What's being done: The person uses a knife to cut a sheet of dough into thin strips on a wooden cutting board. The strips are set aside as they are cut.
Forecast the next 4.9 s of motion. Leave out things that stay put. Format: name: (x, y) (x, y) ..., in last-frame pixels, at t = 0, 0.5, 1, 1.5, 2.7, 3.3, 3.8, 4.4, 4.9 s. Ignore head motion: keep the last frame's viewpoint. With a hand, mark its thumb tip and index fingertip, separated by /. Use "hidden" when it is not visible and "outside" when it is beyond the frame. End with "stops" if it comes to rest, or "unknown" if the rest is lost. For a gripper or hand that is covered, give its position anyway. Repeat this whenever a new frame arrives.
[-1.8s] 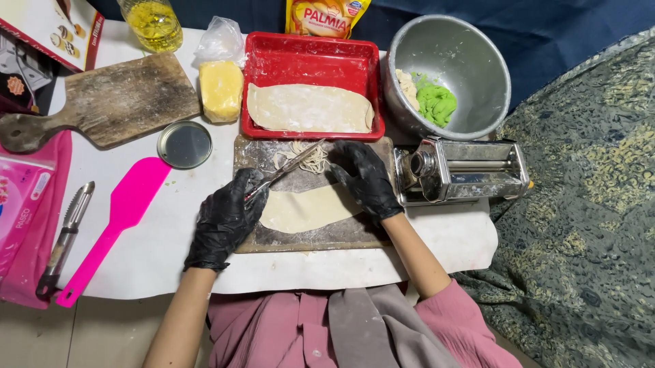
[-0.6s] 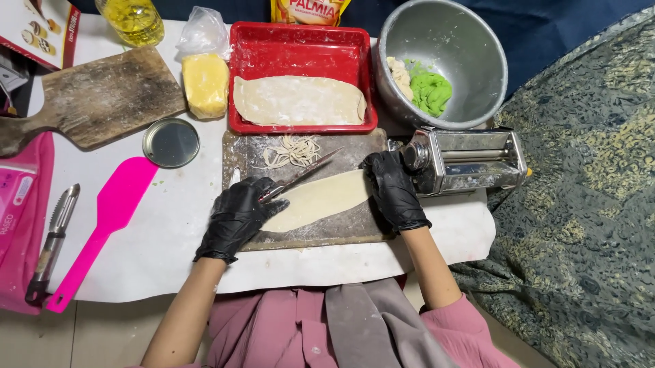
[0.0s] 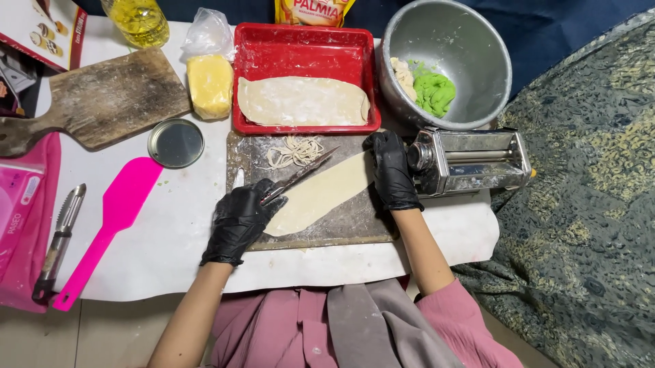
small metal knife: (297, 178) (299, 173) (331, 168) (344, 164) (307, 181) (253, 212) (241, 207) (331, 171) (341, 170)
left hand: (280, 200)/(272, 186) (285, 197)/(274, 178) (316, 190)/(318, 177) (326, 190)/(338, 174) (279, 204)/(293, 188) (246, 220)/(264, 202) (214, 241)/(232, 215) (316, 198)/(325, 179) (324, 196)/(334, 176)
right hand: (367, 138)/(366, 140) (351, 186)/(360, 155) (351, 189)/(362, 158) (350, 189)/(363, 158) (327, 210)/(321, 185) (305, 224)/(298, 200) (328, 207)/(326, 181) (356, 184)/(361, 155) (357, 184)/(362, 155)

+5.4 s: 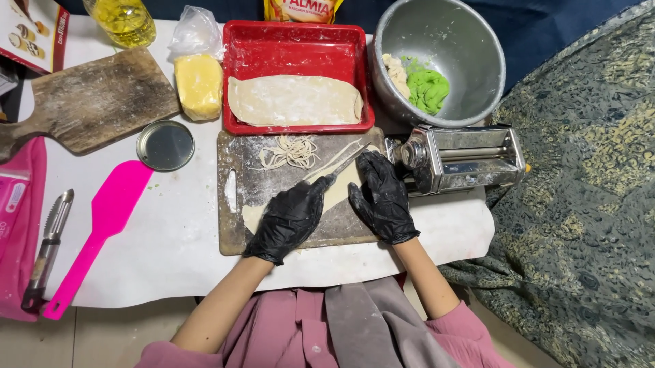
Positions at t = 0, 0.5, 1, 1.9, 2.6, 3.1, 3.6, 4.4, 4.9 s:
small metal knife: (338, 170) (325, 179) (307, 185) (267, 206) (243, 213) (331, 174) (340, 169) (310, 188) (288, 201)
left hand: (320, 198)/(330, 177) (309, 205)/(315, 186) (293, 209)/(294, 196) (248, 230)/(256, 208) (227, 238)/(236, 216) (315, 203)/(323, 182) (322, 196)/(331, 177) (292, 213)/(300, 195) (271, 223)/(276, 205)
right hand: (350, 186)/(356, 157) (350, 186)/(354, 157) (328, 204)/(328, 176) (304, 222)/(297, 200) (324, 191)/(323, 164) (351, 177)/(356, 156) (354, 177)/(359, 157) (323, 205)/(322, 189) (314, 214)/(310, 200)

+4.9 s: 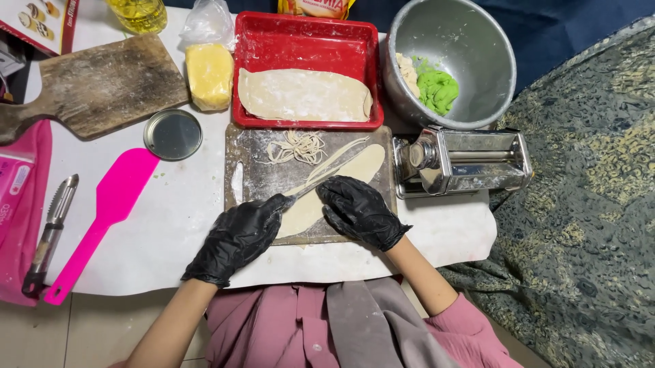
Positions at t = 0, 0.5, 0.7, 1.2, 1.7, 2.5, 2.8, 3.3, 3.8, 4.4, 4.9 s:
small metal knife: (299, 195) (264, 212) (246, 221) (275, 198) (344, 171) (347, 169) (322, 187) (297, 199) (272, 210) (229, 230) (264, 209)
left hand: (281, 217)/(286, 199) (241, 233)/(253, 212) (227, 237)/(241, 220) (257, 224)/(271, 199) (327, 195)/(335, 177) (333, 194)/(339, 177) (308, 211)/(313, 192) (281, 221)/(289, 199) (252, 227)/(266, 210) (221, 245)/(230, 222) (247, 233)/(259, 207)
right hand: (325, 209)/(321, 195) (305, 223)/(298, 211) (304, 224)/(298, 210) (349, 190)/(349, 167) (358, 180)/(366, 154) (358, 181)/(367, 157) (358, 179)/(365, 158) (329, 203)/(332, 185) (316, 215)/(312, 197) (311, 218)/(306, 203) (340, 183)/(339, 155)

